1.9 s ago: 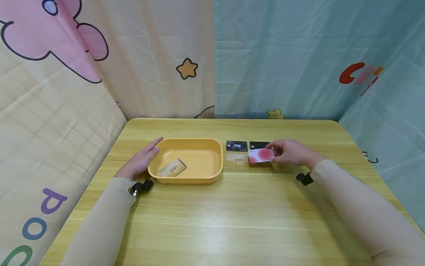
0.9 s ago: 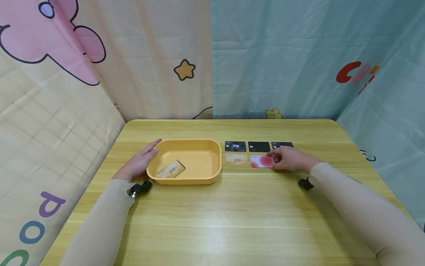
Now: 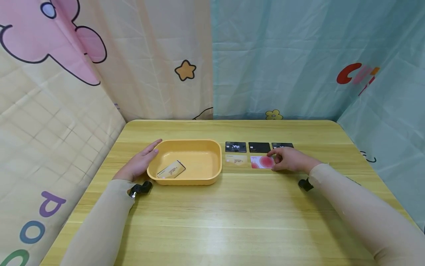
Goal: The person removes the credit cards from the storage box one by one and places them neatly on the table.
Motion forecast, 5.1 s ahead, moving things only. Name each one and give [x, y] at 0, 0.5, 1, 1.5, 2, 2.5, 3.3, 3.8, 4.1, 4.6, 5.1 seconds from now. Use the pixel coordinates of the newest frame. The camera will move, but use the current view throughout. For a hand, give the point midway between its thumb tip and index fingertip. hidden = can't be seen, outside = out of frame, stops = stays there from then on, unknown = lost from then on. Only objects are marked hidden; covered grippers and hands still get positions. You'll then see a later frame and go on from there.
right hand: [268, 164] [269, 164] [269, 164] [269, 164] [269, 164] [268, 164] [269, 164] [265, 146] [245, 136] [207, 133] [189, 138]

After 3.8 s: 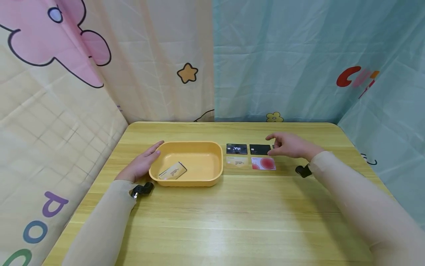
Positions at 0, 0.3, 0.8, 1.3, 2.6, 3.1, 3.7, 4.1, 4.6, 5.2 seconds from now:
right hand: [266, 148] [246, 137] [208, 134] [191, 139] [176, 156] [177, 162] [179, 166] [179, 167] stops

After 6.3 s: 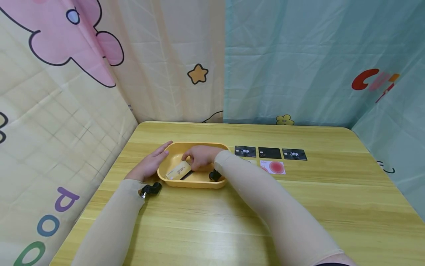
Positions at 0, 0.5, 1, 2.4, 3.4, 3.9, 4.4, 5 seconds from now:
gold card: [179, 171] [179, 170] [178, 170] [207, 144] [291, 154] [302, 165] stops
right hand: [186, 166] [185, 165] [184, 164] [215, 142] [302, 154] [313, 166] [312, 170] [310, 170]

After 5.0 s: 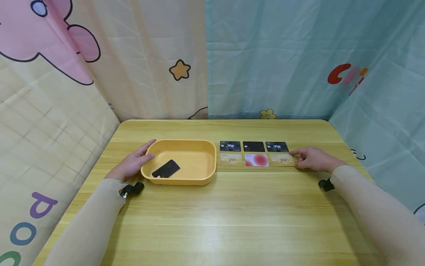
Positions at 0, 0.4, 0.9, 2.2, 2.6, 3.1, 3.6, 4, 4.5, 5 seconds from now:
right hand: [291, 162] [291, 162] [291, 161] [289, 165] [288, 163] [288, 163] [286, 162] [286, 162] [285, 157] [236, 136]

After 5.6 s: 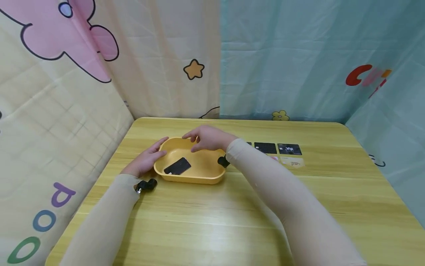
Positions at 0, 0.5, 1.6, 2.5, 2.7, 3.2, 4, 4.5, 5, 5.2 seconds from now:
plain black chip card: [177, 167] [177, 167] [177, 168] [176, 169] [176, 168] [175, 167] [191, 148] [222, 145] [238, 153] [242, 156]
right hand: [185, 145] [178, 156] [182, 167] [182, 167] [181, 167] [180, 164] [198, 145] [230, 145] [246, 155] [251, 158]

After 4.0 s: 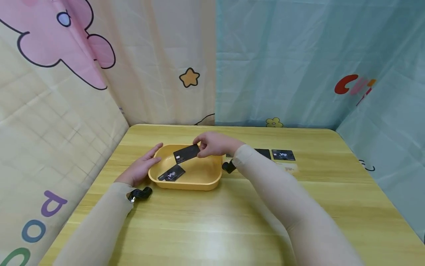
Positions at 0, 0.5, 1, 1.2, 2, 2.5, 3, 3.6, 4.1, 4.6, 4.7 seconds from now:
plain black chip card: [187, 154] [218, 150] [233, 158] [237, 160] [239, 178] [237, 180] stops
right hand: [193, 151] [225, 151] [241, 160] [246, 163] [247, 180] [245, 183] stops

